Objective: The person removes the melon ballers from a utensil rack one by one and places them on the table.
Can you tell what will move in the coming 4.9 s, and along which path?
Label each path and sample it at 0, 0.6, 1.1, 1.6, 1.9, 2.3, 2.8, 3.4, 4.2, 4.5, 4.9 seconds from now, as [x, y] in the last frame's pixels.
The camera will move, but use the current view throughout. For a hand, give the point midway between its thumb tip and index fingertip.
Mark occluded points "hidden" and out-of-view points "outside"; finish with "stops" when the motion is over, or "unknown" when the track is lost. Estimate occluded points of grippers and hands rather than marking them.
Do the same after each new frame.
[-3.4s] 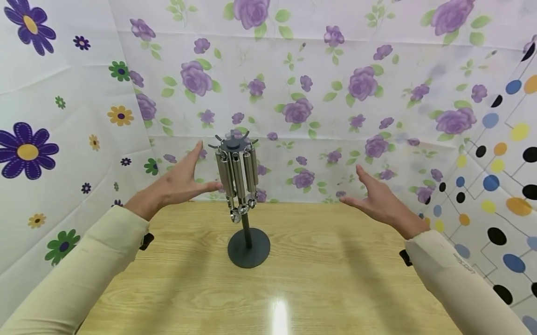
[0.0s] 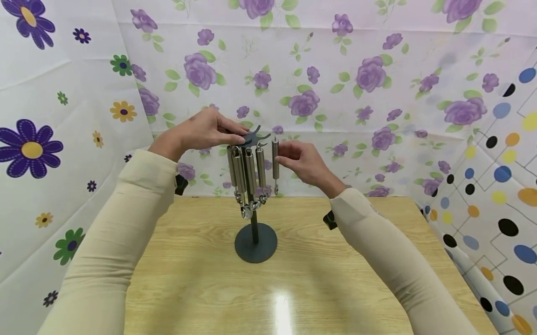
steel melon baller with small oval scoop: [275, 166] [291, 181] [296, 194] [294, 206] [294, 212] [293, 221] [291, 230] [290, 238] [290, 247] stops
right hand: [271, 156] [286, 171] [291, 184] [290, 195] [289, 200] [288, 207] [287, 215] [286, 223] [285, 231] stops

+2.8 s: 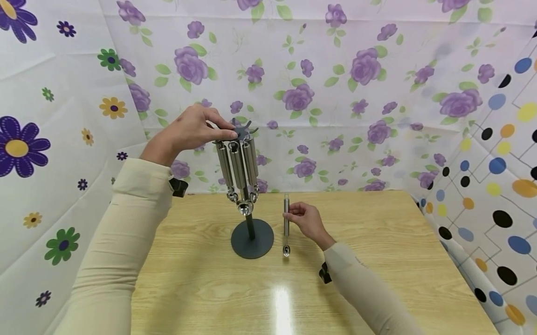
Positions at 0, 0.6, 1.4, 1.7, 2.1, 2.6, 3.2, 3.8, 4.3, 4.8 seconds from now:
steel melon baller with small oval scoop: [286, 226] [285, 234] [286, 243] stops
steel melon baller with round scoop: hidden hidden hidden hidden hidden [255, 166] [255, 166] [254, 166] [260, 160] [274, 164]
right hand: [282, 211] [282, 219] [281, 227] [280, 229] [281, 227] [280, 197] [266, 164] [252, 157] [257, 155] [271, 160]

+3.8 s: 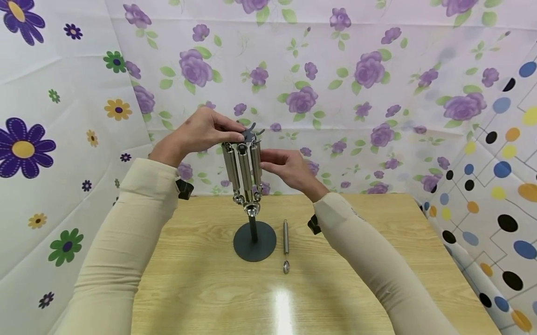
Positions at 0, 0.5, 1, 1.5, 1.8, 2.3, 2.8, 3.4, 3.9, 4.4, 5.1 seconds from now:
steel melon baller with round scoop: [258, 167] [264, 162] [278, 166] [290, 178] [294, 184] [299, 199] [302, 218] [304, 232] [303, 239] [302, 242] [301, 246]
right hand: [256, 159] [261, 157] [274, 162] [287, 174] [291, 180] [295, 193] [298, 210] [299, 222] [299, 228] [298, 231] [296, 234]

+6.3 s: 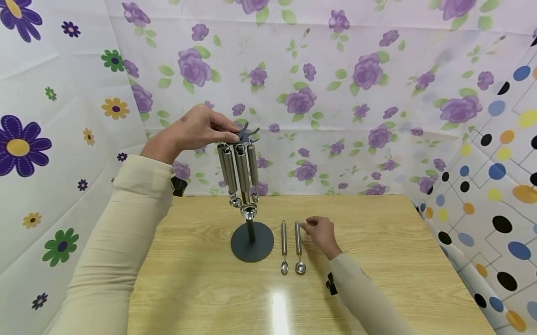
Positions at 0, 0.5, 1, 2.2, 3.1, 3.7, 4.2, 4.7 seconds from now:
steel melon baller with round scoop: [253, 171] [253, 171] [253, 171] [253, 171] [259, 165] [271, 165] [289, 174] [299, 190]
right hand: [299, 221] [296, 197] [288, 178] [258, 163] [252, 161] [266, 161] [283, 170] [292, 185]

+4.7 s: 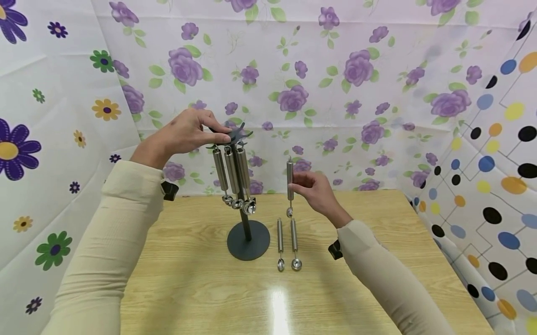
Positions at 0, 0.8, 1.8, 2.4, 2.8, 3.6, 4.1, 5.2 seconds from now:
steel melon baller with round scoop: [290, 187] [302, 203] [308, 222] [309, 231] [310, 237] [309, 240] [309, 243] [308, 245]
right hand: [285, 182] [297, 196] [302, 215] [304, 223] [304, 226] [303, 229] stops

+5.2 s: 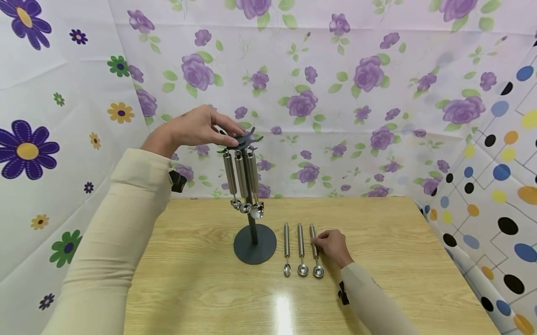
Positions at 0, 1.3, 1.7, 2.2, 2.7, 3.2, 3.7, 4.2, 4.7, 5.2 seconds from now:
steel melon baller with large scoop: [253, 181] [253, 181] [253, 181] [253, 181] [259, 174] [260, 174] [267, 173] [284, 184] [299, 193] [314, 202]
right hand: [310, 238] [294, 169] [279, 164] [267, 163] [254, 166] [254, 167] [263, 166] [279, 177] [294, 186] [308, 193]

